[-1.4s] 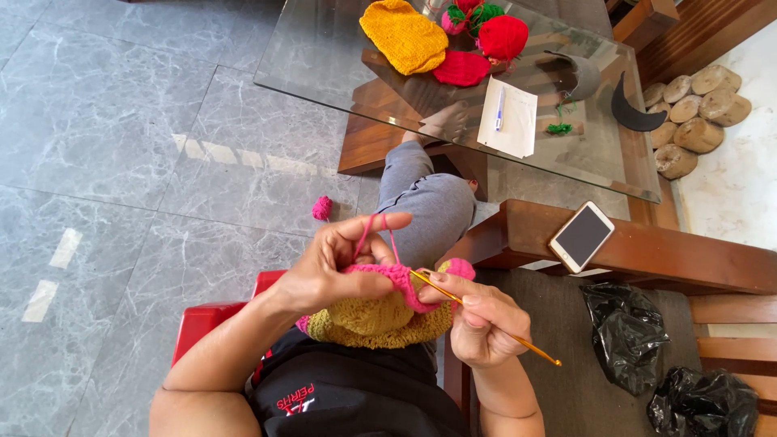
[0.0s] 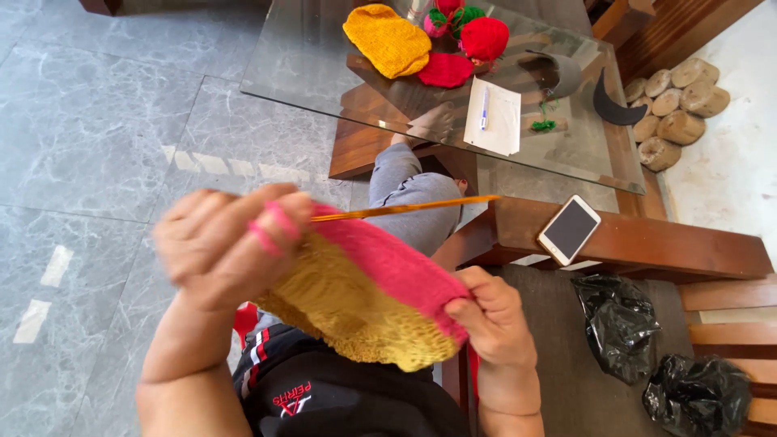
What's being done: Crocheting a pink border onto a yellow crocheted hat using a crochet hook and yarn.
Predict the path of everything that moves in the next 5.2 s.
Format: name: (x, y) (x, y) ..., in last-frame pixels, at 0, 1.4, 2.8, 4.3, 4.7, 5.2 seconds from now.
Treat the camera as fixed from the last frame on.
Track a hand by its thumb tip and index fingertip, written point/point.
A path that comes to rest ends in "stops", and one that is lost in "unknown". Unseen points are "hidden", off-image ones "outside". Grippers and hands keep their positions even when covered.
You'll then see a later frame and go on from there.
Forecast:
yellow crocheted hat with pink border: (362, 294) (358, 310) (367, 320) (360, 318) (359, 319) (363, 309)
gold crochet hook: (398, 210) (455, 274) (418, 319) (455, 306) (469, 289) (468, 261)
left hand: (293, 208)/(305, 210) (387, 274)/(360, 173) (381, 261)/(364, 194) (394, 281)/(394, 225) (387, 280)/(392, 238) (350, 248)/(357, 261)
right hand: (445, 305)/(438, 298) (452, 274)/(431, 259) (402, 302)/(398, 294) (440, 311)/(433, 293) (472, 292)/(449, 285) (474, 261)/(459, 261)

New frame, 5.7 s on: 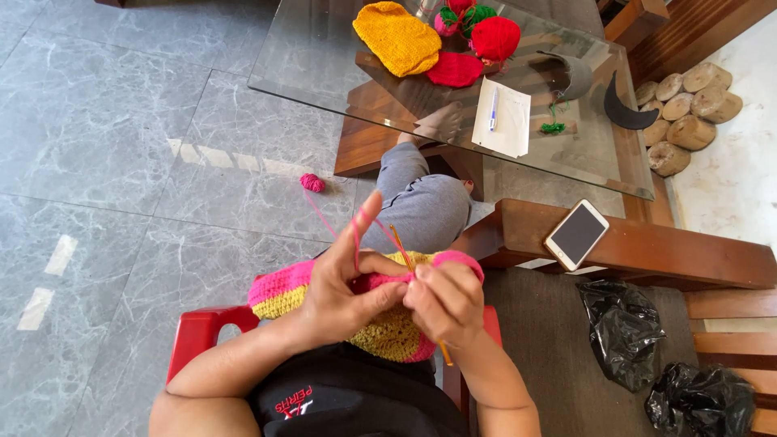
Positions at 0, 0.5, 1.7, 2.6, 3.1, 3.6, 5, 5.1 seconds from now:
yellow crocheted hat with pink border: (379, 325) (366, 314) (371, 303) (368, 311) (372, 316) (376, 320) (370, 315) (369, 315)
gold crochet hook: (421, 295) (466, 309) (471, 290) (478, 267) (416, 287) (458, 294) (474, 309) (477, 304)
left hand: (411, 293)/(375, 199) (385, 284)/(391, 204) (353, 252)/(357, 273) (391, 278)/(394, 211) (399, 280)/(391, 205) (401, 285)/(397, 237) (391, 296)/(388, 206) (390, 290)/(392, 211)
right hand: (406, 298)/(406, 295) (462, 316)/(451, 300) (461, 289)/(461, 278) (492, 266)/(475, 263) (403, 290)/(410, 288) (457, 296)/(445, 283) (474, 319)/(460, 303) (484, 315)/(470, 299)

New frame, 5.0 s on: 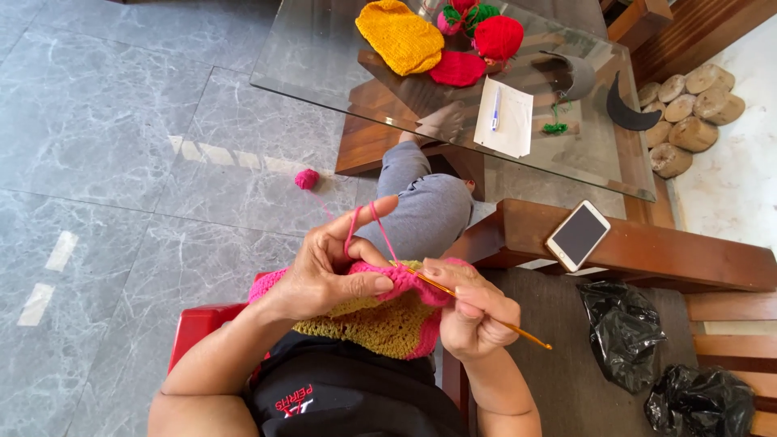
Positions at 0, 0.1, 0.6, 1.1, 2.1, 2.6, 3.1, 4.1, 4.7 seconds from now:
gold crochet hook: (475, 306) (478, 301) (428, 285) (471, 305) (461, 278) (462, 302) (462, 258) (470, 283) (451, 268)
left hand: (392, 293)/(389, 202) (391, 287)/(393, 208) (409, 282)/(393, 202) (383, 281)/(395, 212) (398, 282)/(399, 219) (373, 287)/(406, 232) (408, 278)/(399, 208) (374, 237)/(411, 229) (409, 277)/(399, 204)
right hand: (475, 316)/(461, 300) (485, 312)/(471, 296) (414, 280)/(413, 274) (467, 311)/(456, 295) (460, 282)/(447, 274) (458, 312)/(447, 300) (474, 258)/(457, 258) (470, 288)/(462, 275) (440, 264)/(432, 259)

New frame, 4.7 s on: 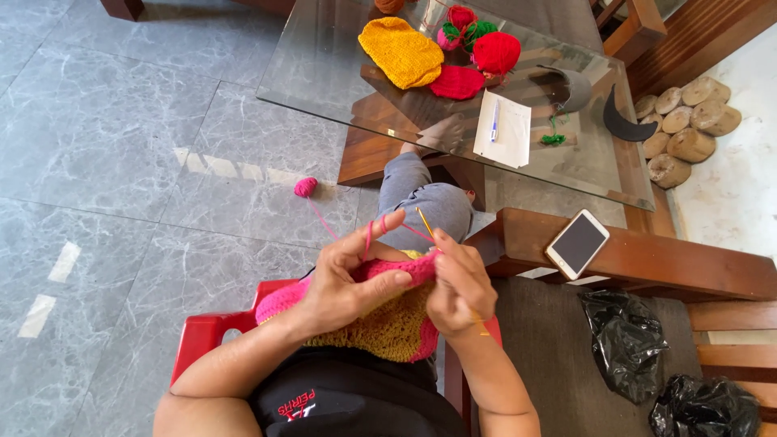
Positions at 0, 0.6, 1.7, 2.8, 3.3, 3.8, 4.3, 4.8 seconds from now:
gold crochet hook: (452, 272) (468, 260) (449, 285) (418, 296) (482, 305) (437, 289) (476, 316) (465, 279)
small pink yarn ball: (306, 187) (306, 187) (306, 187) (287, 192) (296, 191) stops
left hand: (410, 281)/(401, 210) (398, 275)/(400, 221) (405, 281)/(402, 254) (411, 295)/(382, 197) (388, 280)/(398, 220) (400, 276)/(394, 207) (391, 287)/(404, 234) (393, 275)/(393, 226)
right hand: (441, 268)/(433, 264) (486, 255)/(469, 256) (453, 292)/(435, 281) (405, 297)/(405, 294) (480, 307)/(469, 297) (423, 301)/(418, 286) (479, 326)/(467, 309) (477, 283)/(457, 276)

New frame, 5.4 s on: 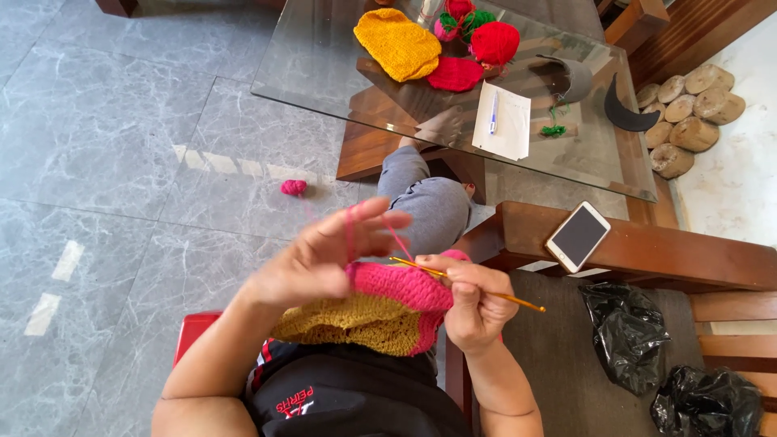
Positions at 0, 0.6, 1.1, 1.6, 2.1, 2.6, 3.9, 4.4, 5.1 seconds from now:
gold crochet hook: (467, 284) (460, 265) (468, 289) (452, 313) (455, 273) (459, 277) (432, 289) (460, 302) (466, 303)
left hand: (360, 281)/(383, 206) (395, 276)/(398, 210) (386, 263)/(389, 216) (379, 260)/(376, 221) (396, 279)/(395, 251) (379, 312)/(391, 200) (405, 283)/(394, 210) (381, 272)/(388, 219) (373, 279)/(382, 246)
right hand: (467, 282)/(454, 273) (469, 266)/(457, 257) (456, 266)/(425, 275) (444, 323)/(437, 303) (457, 273)/(444, 268) (462, 279)/(450, 273) (421, 287)/(417, 277) (455, 309)/(451, 294) (468, 310)/(461, 296)

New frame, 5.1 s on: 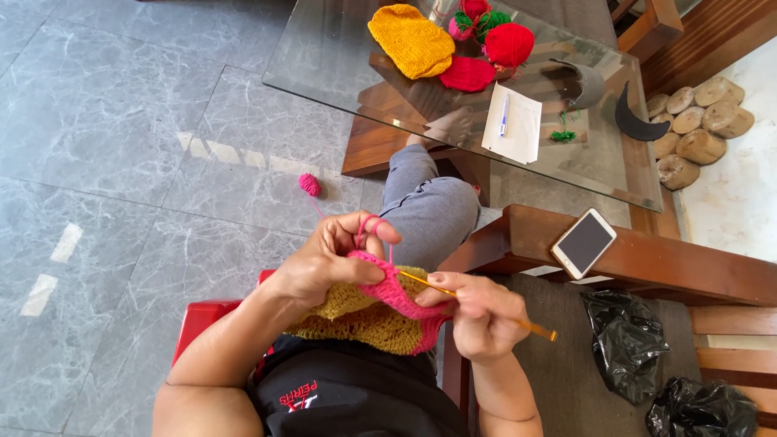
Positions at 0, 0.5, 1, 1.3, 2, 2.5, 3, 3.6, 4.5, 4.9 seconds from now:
gold crochet hook: (477, 303) (463, 259) (475, 261) (449, 290) (482, 264) (474, 255) (482, 269) (447, 297) (419, 278) (477, 294)
left hand: (384, 274)/(394, 242) (406, 283)/(412, 256) (401, 290)/(394, 176) (413, 297)/(404, 195) (399, 281)/(407, 204) (403, 287)/(408, 201) (401, 280)/(405, 202) (397, 262)/(393, 200) (415, 275)/(399, 197) (397, 276)/(399, 212)
right hand: (479, 311)/(472, 297) (478, 256)/(462, 253) (487, 257)/(468, 257) (441, 289)/(437, 284) (499, 259)/(479, 260) (496, 247)/(478, 248) (496, 264)/(479, 263) (435, 305)/(433, 289) (413, 276)/(411, 269) (476, 294)/(466, 280)

